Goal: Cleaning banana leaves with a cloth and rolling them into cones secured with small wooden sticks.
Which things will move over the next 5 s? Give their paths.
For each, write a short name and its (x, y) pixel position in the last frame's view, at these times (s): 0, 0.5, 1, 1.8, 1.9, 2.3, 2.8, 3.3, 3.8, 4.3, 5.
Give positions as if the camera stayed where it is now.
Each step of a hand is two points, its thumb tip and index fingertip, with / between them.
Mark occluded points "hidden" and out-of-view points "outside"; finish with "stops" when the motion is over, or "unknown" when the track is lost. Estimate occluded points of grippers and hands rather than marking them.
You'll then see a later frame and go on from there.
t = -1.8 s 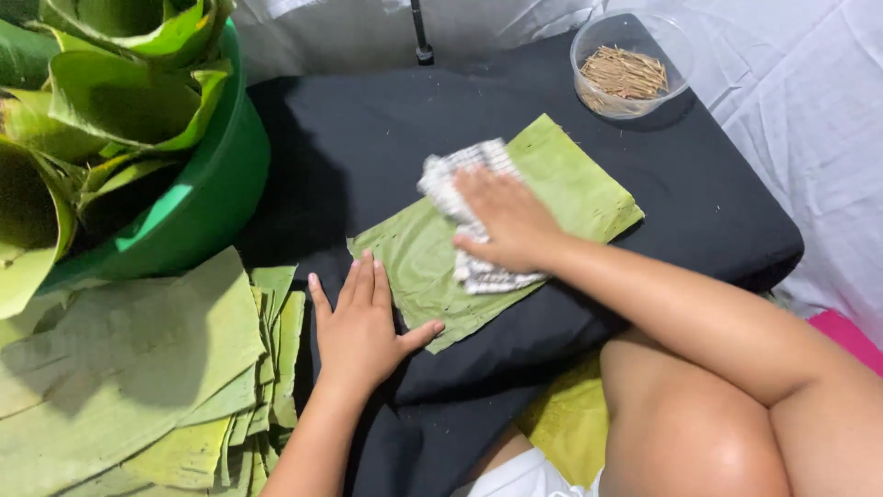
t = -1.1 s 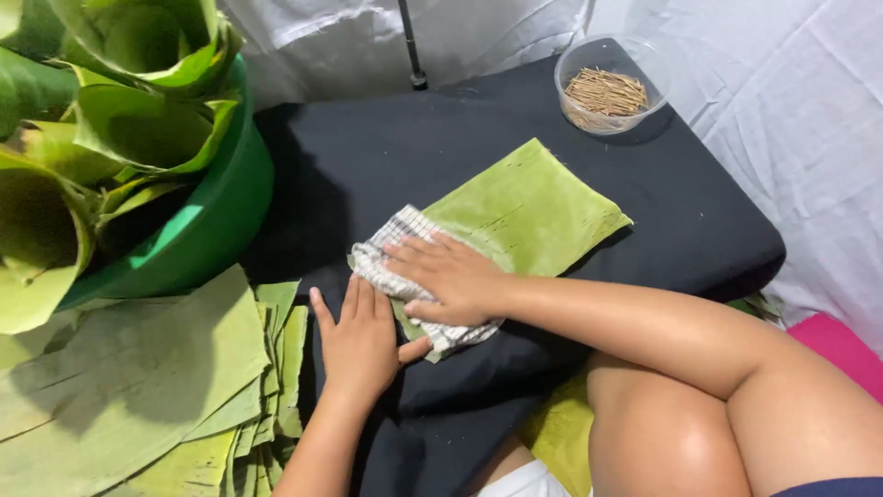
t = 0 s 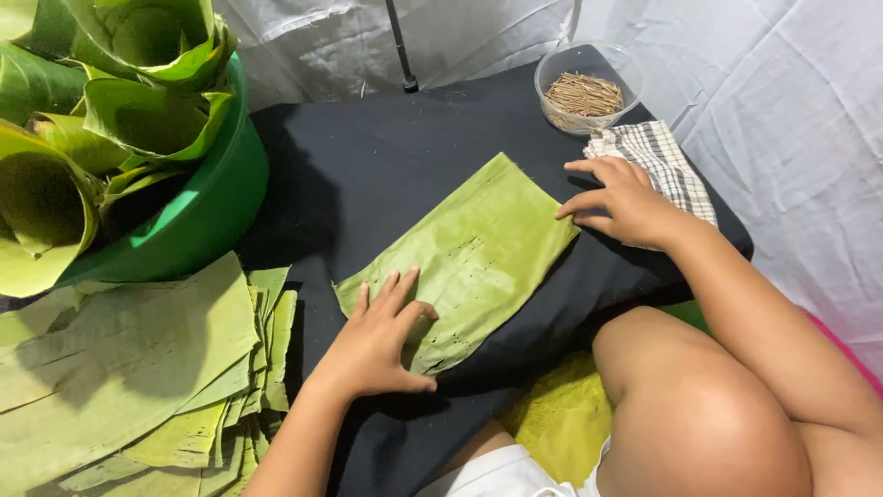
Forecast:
white checked cloth: (658, 168) (658, 168) (620, 179) (419, 251) (445, 226) (491, 201) (466, 225) (590, 195) stops
glossy banana leaf piece: (462, 262) (492, 227) (474, 245) (488, 236) (485, 239) (475, 247) (475, 252) (475, 246) (481, 245) (505, 160) (467, 257)
left hand: (435, 395)/(429, 320) (374, 288)/(364, 253) (402, 304)/(383, 278) (412, 313)/(381, 274) (414, 314)/(382, 273) (413, 314)/(382, 271) (409, 321)/(370, 274) (409, 310)/(377, 268) (391, 292)/(375, 260) (341, 264)/(344, 236) (398, 295)/(392, 249)
right hand: (579, 218)/(564, 212) (603, 125)/(620, 104) (615, 188)/(633, 150) (401, 282)/(379, 242) (431, 256)/(415, 217) (475, 209)/(478, 172) (450, 244)/(433, 211) (588, 186)/(581, 149) (535, 170)/(522, 146) (595, 100)/(589, 88) (531, 196)/(524, 163)

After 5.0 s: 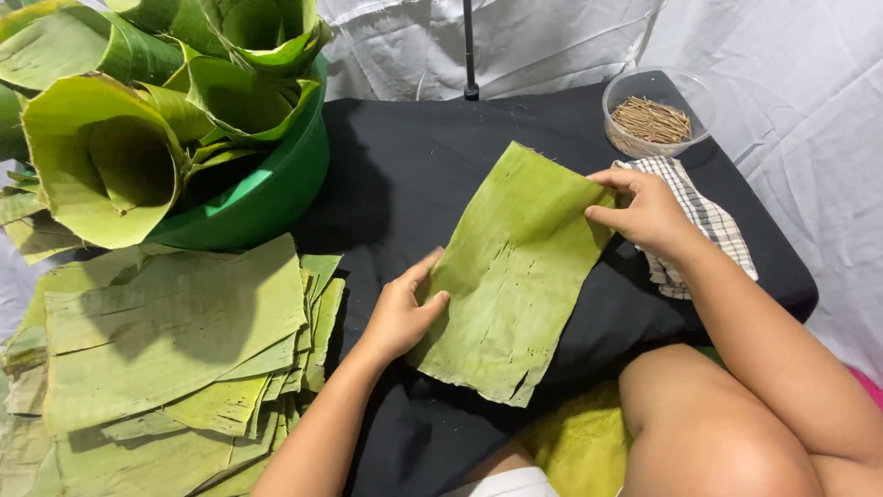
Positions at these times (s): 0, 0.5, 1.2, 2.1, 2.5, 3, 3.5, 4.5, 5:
glossy banana leaf piece: (513, 269) (505, 266) (510, 276) (502, 267) (502, 279) (506, 264) (517, 277) (545, 104) (563, 115)
left hand: (442, 298)/(440, 252) (435, 291)/(442, 259) (441, 294)/(448, 263) (483, 351)/(463, 248) (466, 354)/(479, 341) (471, 295)/(478, 268) (482, 296)/(503, 296) (526, 158)/(552, 152) (539, 159)/(570, 159)
right hand: (585, 216)/(582, 182) (592, 194)/(579, 182) (568, 211)/(555, 204) (505, 310)/(497, 303) (546, 279)/(524, 308) (515, 303)/(509, 255) (512, 324)/(502, 275) (634, 141)/(628, 136) (616, 152)/(615, 145)

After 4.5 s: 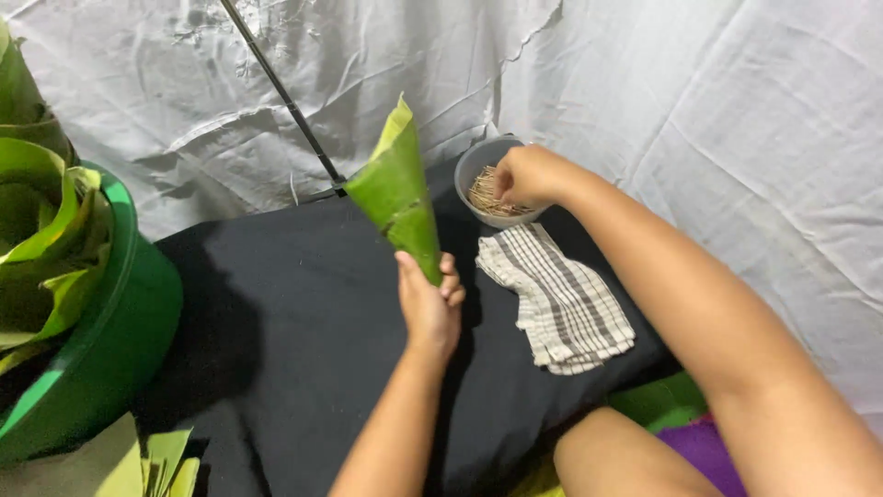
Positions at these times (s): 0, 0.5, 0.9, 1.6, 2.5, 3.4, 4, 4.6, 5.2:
glossy banana leaf piece: (399, 193) (422, 197) (417, 198) (421, 198) (416, 195) (430, 183) (424, 195) stops
small wooden stick: hidden hidden hidden hidden (511, 173) (458, 233) (526, 171) hidden hidden
left hand: (392, 252)/(420, 237) (408, 247)/(443, 237) (409, 247)/(442, 234) (408, 243)/(441, 234) (409, 243)/(438, 229) (416, 246)/(451, 236) stops
right hand: (506, 202)/(499, 198) (496, 211)/(494, 204) (493, 206)/(496, 197) (507, 193)/(503, 193) (507, 178)/(502, 164) (474, 220)/(488, 207) (533, 176)/(528, 168) (520, 205)/(512, 197) (514, 195)/(502, 172)

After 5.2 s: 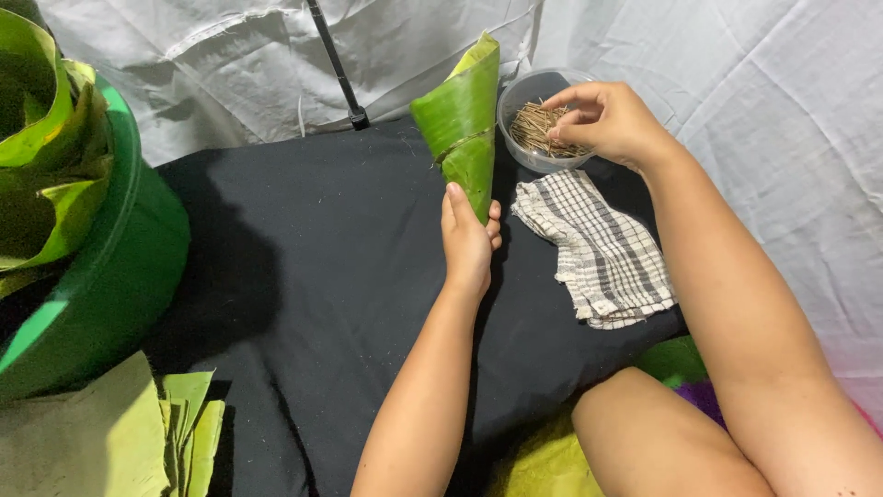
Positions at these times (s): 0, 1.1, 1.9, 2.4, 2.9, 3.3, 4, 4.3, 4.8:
glossy banana leaf piece: (462, 127) (461, 125) (473, 112) (471, 115) (486, 114) (489, 120) (501, 110) (487, 109) (488, 113)
small wooden stick: hidden (547, 122) (494, 171) (496, 171) (497, 177) (502, 175) (498, 179) (498, 162) (499, 171)
left hand: (448, 185)/(478, 177) (447, 184)/(476, 177) (452, 180)/(488, 181) (450, 179)/(486, 181) (459, 181)/(490, 183) (463, 182)/(495, 179) (475, 185)/(499, 172) (488, 178)/(493, 176) (474, 179)/(493, 174)
right hand: (559, 137)/(547, 110) (559, 119)/(557, 108) (503, 169)/(508, 158) (504, 171)/(510, 163) (505, 174)/(510, 166) (504, 174)/(504, 165) (506, 178)/(506, 171) (508, 179)/(504, 155) (506, 177)/(509, 161)

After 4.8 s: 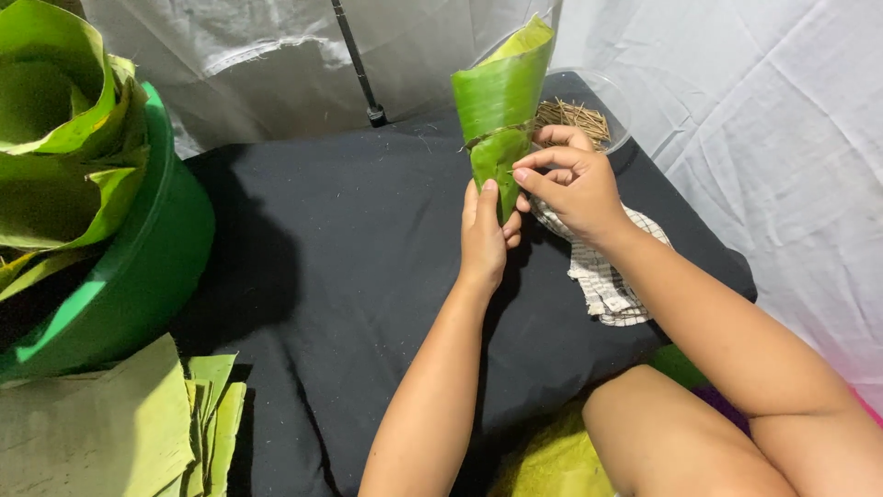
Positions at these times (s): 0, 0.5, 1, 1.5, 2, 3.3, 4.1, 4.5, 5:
glossy banana leaf piece: (498, 113) (510, 116) (512, 113) (502, 112) (500, 113) (511, 122) (541, 103) (549, 119) (464, 220)
left hand: (484, 178)/(503, 173) (490, 183)/(510, 175) (488, 184)/(507, 178) (505, 181)/(507, 179) (492, 174)/(503, 177) (500, 182)/(515, 171) (516, 199)/(500, 181) (468, 181)/(456, 168) (433, 180)/(458, 172)
right hand: (515, 176)/(518, 161) (525, 164)/(521, 170) (519, 168)/(514, 173) (516, 175)/(514, 162) (518, 179)/(510, 164) (510, 174)/(514, 169) (561, 160)/(601, 70) (548, 167)/(562, 140) (501, 257)/(467, 263)

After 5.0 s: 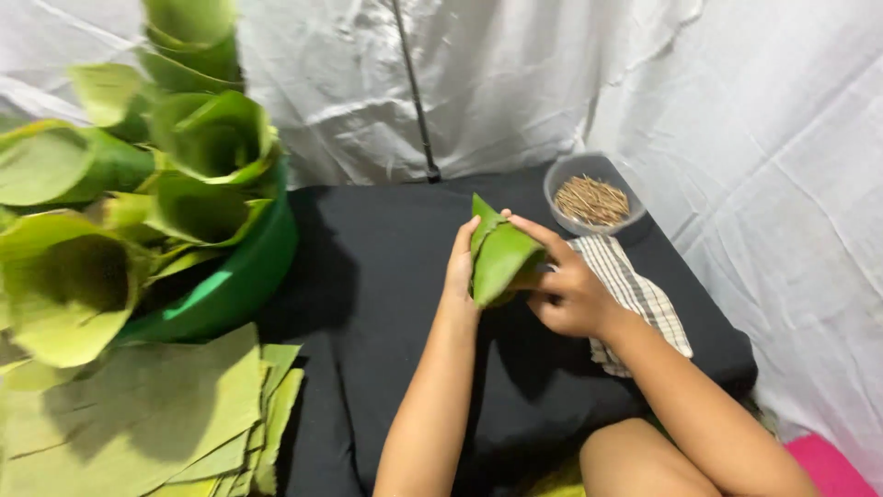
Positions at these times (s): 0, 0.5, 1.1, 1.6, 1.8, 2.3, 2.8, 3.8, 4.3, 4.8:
glossy banana leaf piece: (499, 254) (485, 255) (64, 117) (101, 119) (43, 149) hidden hidden hidden hidden hidden
bunch of pale banana leaf sheets: (138, 411) (138, 411) (138, 411) (138, 411) (138, 411) (138, 411) (147, 377) (160, 402) (36, 480) outside
green banana leaf piece: hidden hidden hidden hidden hidden hidden hidden (260, 394) (256, 390) (468, 287)
left hand: (476, 220)/(498, 215) (458, 250)/(418, 228) outside/(15, 104) (48, 133)/(12, 114) (9, 160)/outside (261, 491)/(220, 424) (143, 468)/(137, 436) (261, 482)/(192, 438) (188, 483)/(182, 452) (395, 347)/(380, 359)
right hand: (527, 287)/(498, 286) (497, 243)/(484, 233) (145, 87)/(107, 57) (154, 123)/(139, 97) (162, 136)/(157, 100) (306, 356)/(303, 346) (225, 412)/(174, 384) (222, 384)/(251, 360) (303, 370)/(282, 363) (525, 276)/(503, 240)

